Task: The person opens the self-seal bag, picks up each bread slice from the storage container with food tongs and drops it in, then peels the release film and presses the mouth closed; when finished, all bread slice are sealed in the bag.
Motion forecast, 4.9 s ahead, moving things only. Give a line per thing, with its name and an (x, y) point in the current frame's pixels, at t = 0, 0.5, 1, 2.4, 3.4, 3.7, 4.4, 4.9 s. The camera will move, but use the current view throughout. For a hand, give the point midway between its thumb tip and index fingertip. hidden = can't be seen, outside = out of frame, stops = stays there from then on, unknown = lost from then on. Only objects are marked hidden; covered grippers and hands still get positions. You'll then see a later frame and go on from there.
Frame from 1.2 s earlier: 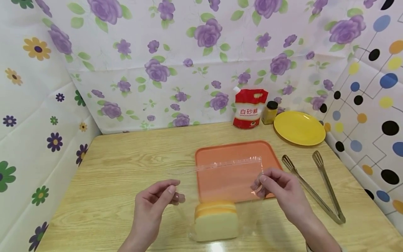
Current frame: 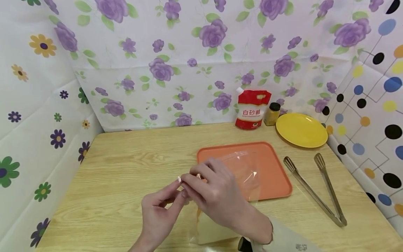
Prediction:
thin transparent release film strip: (219, 164) (220, 164) (222, 165) (298, 190) hidden hidden hidden hidden
left hand: (184, 183) (192, 189) (182, 187) (177, 183) (175, 182) (173, 181) (171, 174) (171, 174)
right hand: (179, 179) (191, 182) (236, 139) (297, 166) (252, 162) (237, 160) (246, 162) (248, 164)

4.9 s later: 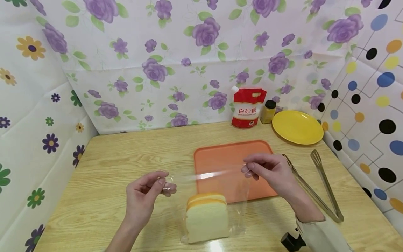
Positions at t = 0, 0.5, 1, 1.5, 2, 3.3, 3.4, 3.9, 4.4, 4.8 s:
clear self-seal bag with bread slices: (207, 206) (207, 207) (207, 206) (207, 206) (207, 211) (207, 211) (207, 211) (206, 211) (205, 207) (198, 205)
left hand: (166, 176) (165, 178) (169, 179) (168, 176) (172, 180) (171, 191) (171, 191) (167, 191) (169, 186) (160, 183)
right hand: (243, 164) (245, 170) (245, 172) (242, 167) (184, 189) (231, 184) (233, 184) (244, 183) (241, 183) (234, 179)

